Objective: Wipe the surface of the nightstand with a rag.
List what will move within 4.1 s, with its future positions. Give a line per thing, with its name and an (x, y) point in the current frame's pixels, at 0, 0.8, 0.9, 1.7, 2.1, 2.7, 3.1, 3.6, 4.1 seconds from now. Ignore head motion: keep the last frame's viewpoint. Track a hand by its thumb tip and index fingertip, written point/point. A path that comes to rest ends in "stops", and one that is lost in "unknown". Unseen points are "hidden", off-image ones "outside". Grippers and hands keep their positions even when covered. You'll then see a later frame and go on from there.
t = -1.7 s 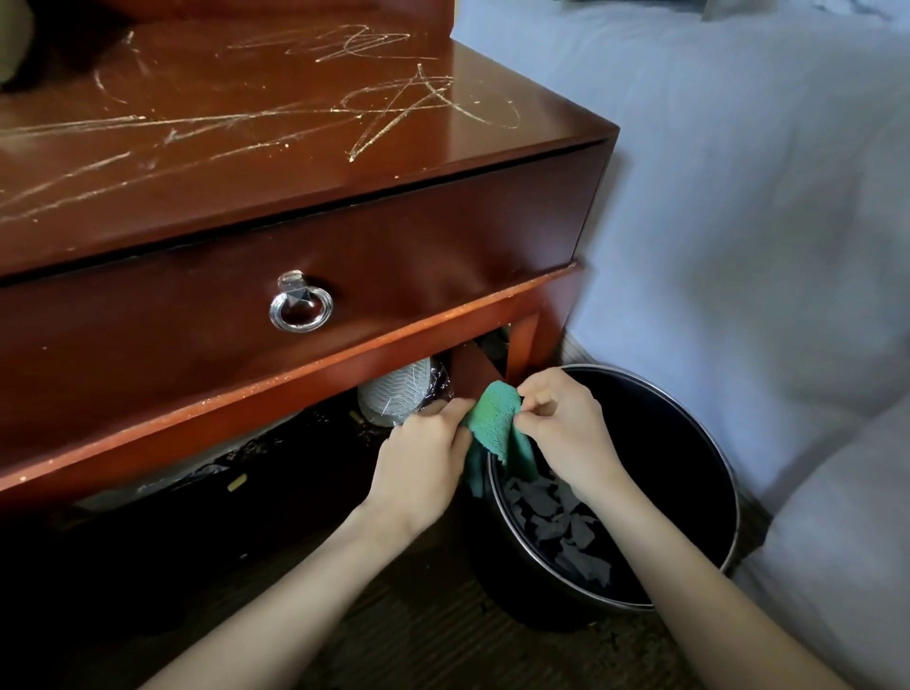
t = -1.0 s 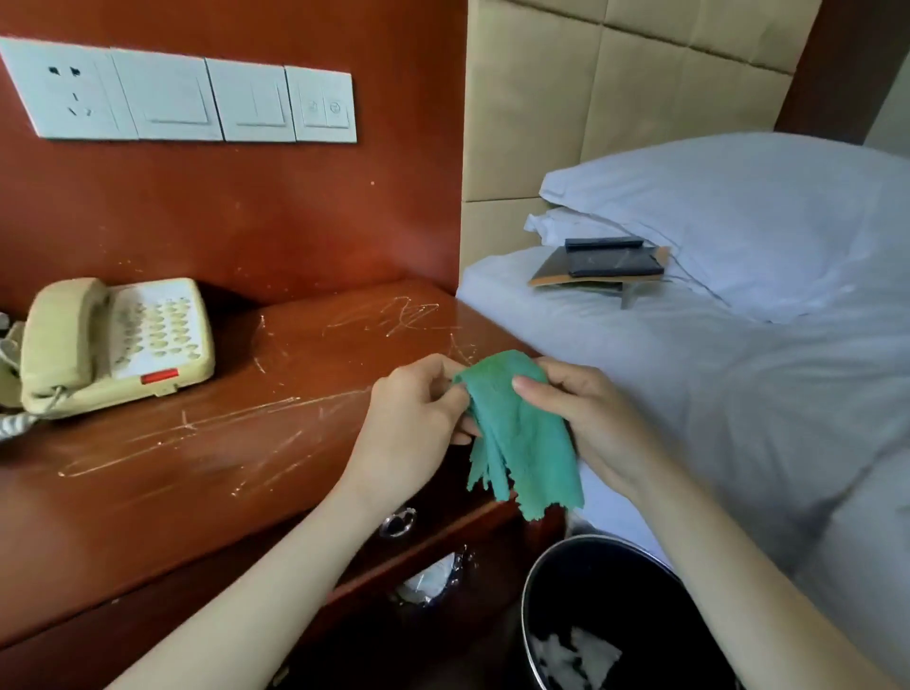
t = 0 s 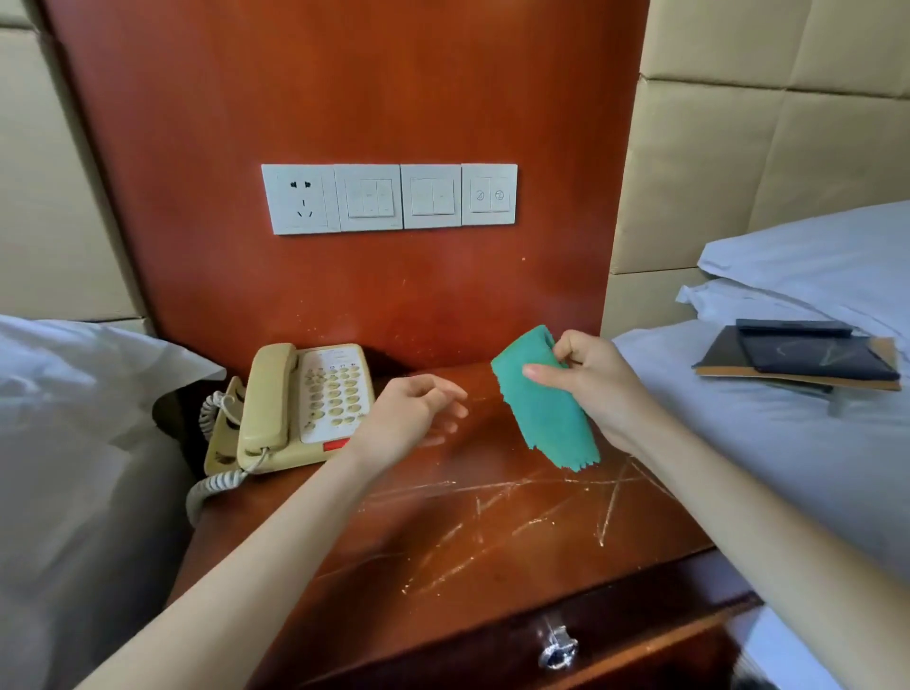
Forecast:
green cleaning rag: (545, 400) (678, 447) (673, 446) (503, 479) (420, 484) (272, 547) (404, 599) (495, 484) (309, 593)
left hand: (443, 386)/(468, 397) (543, 438)/(566, 454) (538, 444)/(558, 458) (221, 533)/(249, 524) (171, 581)/(171, 537) (159, 597)/(190, 546) (179, 586)/(168, 526) (213, 571)/(219, 527) (192, 572)/(216, 528)
right hand: (522, 369)/(550, 372) (677, 451)/(660, 423) (678, 449)/(661, 423) (516, 481)/(497, 449) (424, 484)/(407, 450) (302, 540)/(244, 537) (437, 582)/(376, 609) (509, 492)/(468, 473) (349, 579)/(277, 583)

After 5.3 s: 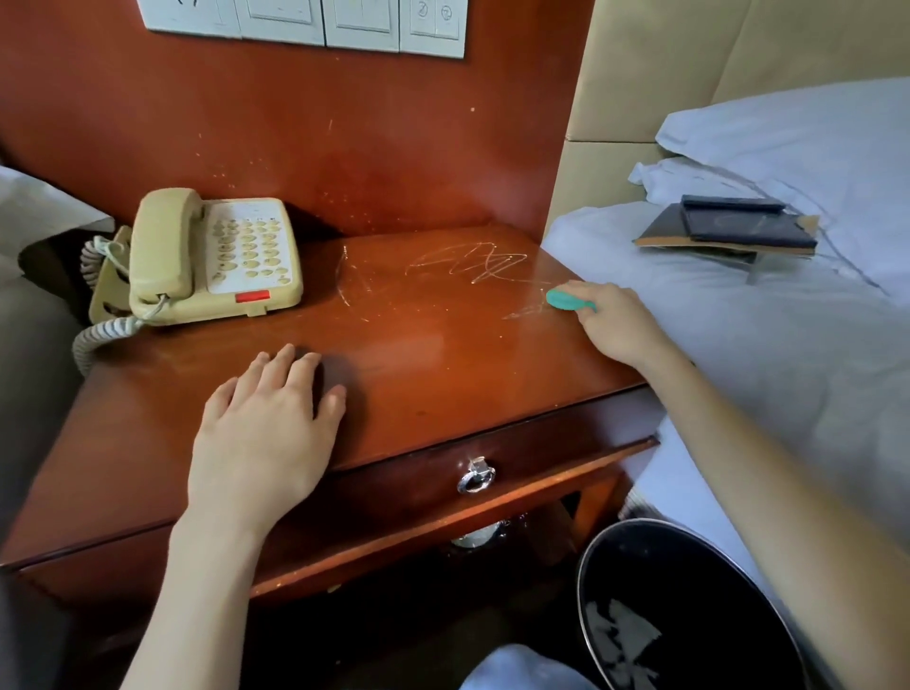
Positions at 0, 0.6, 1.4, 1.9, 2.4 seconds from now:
green cleaning rag: (569, 300) (434, 370) (542, 270) (502, 234) (453, 251)
left hand: (336, 383)/(313, 349) (295, 385)/(304, 344) (300, 369)/(317, 353) (290, 365)/(292, 331) (290, 363)/(292, 330)
right hand: (588, 310)/(557, 285) (460, 372)/(410, 354) (555, 274)/(541, 265) (517, 239)/(506, 230) (464, 253)/(443, 239)

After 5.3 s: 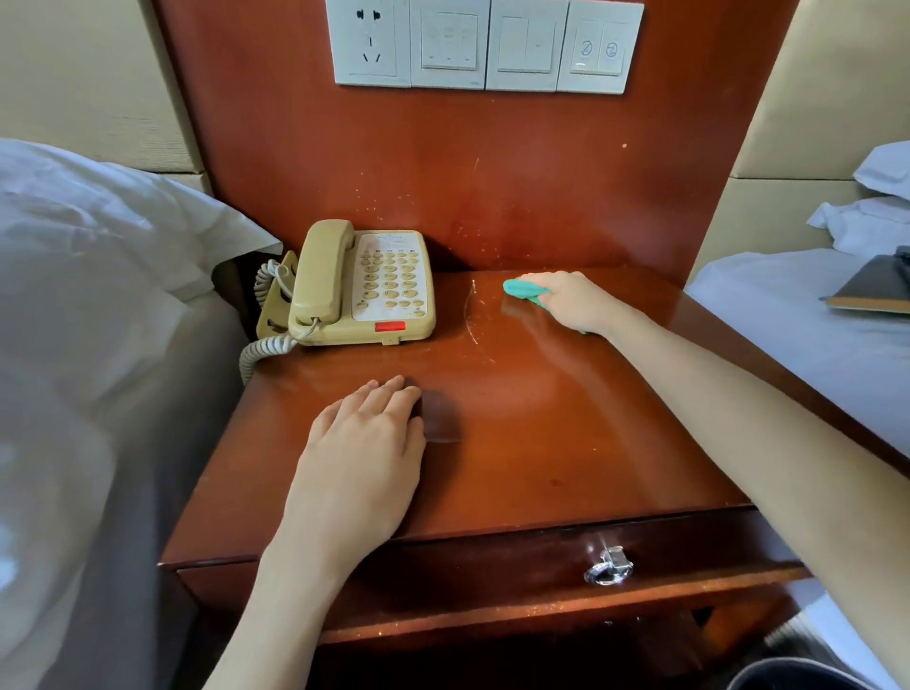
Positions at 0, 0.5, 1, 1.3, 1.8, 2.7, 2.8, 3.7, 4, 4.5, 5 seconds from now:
green cleaning rag: hidden hidden (464, 375) (490, 434) (411, 361) (640, 408) (579, 421) (702, 383) (552, 427) (686, 451) (631, 334)
left hand: (415, 408)/(422, 373) (419, 407)/(420, 378) (402, 402)/(409, 385) (327, 410)/(333, 390) (292, 420)/(307, 383) (383, 418)/(381, 383) (403, 415)/(404, 381) (410, 423)/(412, 385) stops

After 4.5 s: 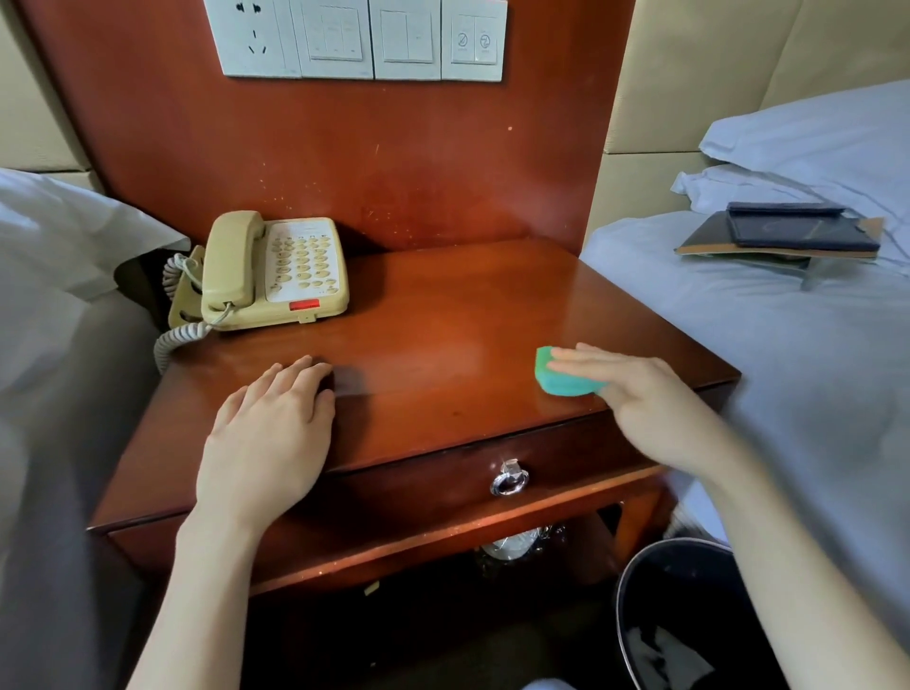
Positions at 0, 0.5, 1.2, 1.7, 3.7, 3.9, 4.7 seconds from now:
green cleaning rag: (564, 377) (526, 293) (513, 362) (534, 269) hidden (386, 295) (420, 245)
right hand: (608, 383)/(542, 361) (556, 298)/(524, 270) (541, 362)/(497, 342) (556, 276)/(533, 254) unknown

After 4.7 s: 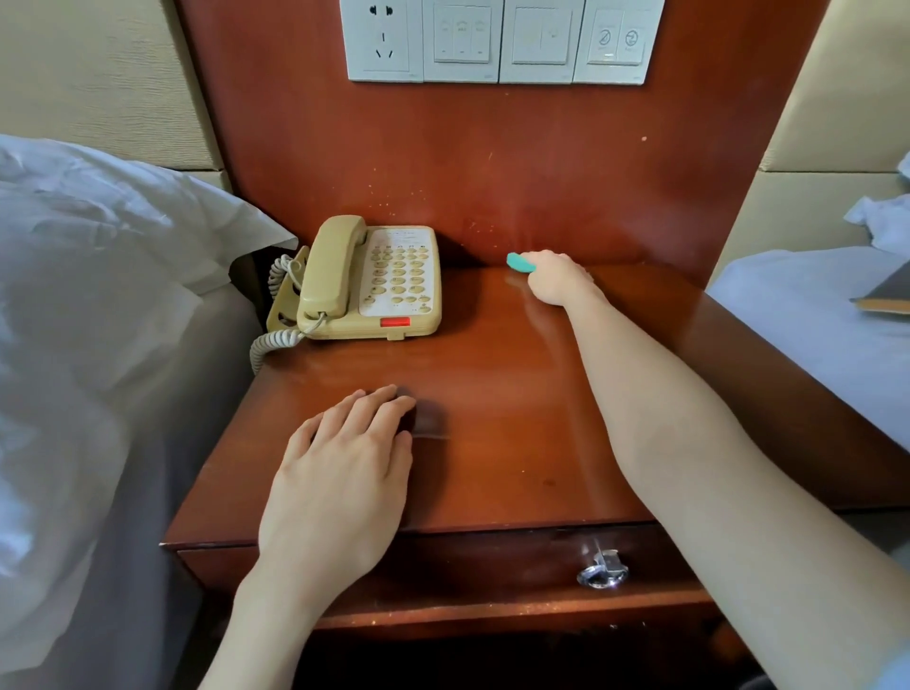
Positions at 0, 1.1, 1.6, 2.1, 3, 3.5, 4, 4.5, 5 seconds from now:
green cleaning rag: (522, 263) (740, 331) (855, 426) (573, 469) (247, 438) (366, 531) (604, 429) (629, 300) (587, 275)
left hand: (403, 427)/(414, 386) (407, 426)/(419, 390) (406, 427)/(416, 395) (234, 473)/(254, 435) (123, 558)/(155, 519) (126, 549)/(160, 500) (423, 468)/(450, 441) (580, 327)/(570, 297) (530, 262)/(526, 265)
right hand: (539, 269)/(531, 248) (783, 353)/(737, 315) outside/(870, 408) (601, 531)/(576, 462) (250, 444)/(200, 422) (378, 513)/(313, 508) (626, 425)/(574, 409) (650, 262)/(634, 236) (607, 253)/(594, 243)

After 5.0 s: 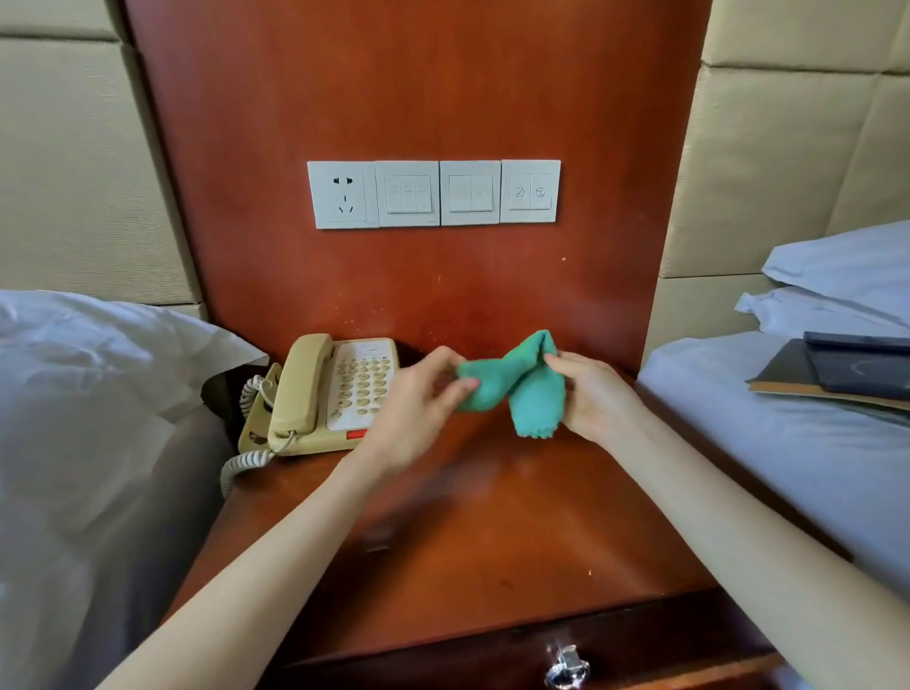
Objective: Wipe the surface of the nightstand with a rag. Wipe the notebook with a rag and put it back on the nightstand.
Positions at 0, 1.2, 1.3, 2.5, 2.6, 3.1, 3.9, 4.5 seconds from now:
green cleaning rag: (523, 381) (535, 370) (568, 373) (729, 628) (732, 603) (703, 465) (723, 503) (723, 503)
dark blue notebook: (863, 364) (863, 364) (863, 364) (863, 364) (863, 364) (863, 364) (863, 364) outside
left hand: (473, 377)/(470, 381) (421, 382)/(436, 374) (425, 385)/(440, 377) (517, 440)/(541, 463) (528, 453)/(552, 476) (579, 435)/(605, 457) (620, 374)/(648, 384) (830, 360)/(827, 362)
right hand: (539, 361)/(528, 352) (545, 370)/(528, 313) (597, 392)/(560, 355) (761, 612)/(723, 615) (758, 588)/(732, 568) (757, 495)/(704, 445) (825, 354)/(805, 365) outside

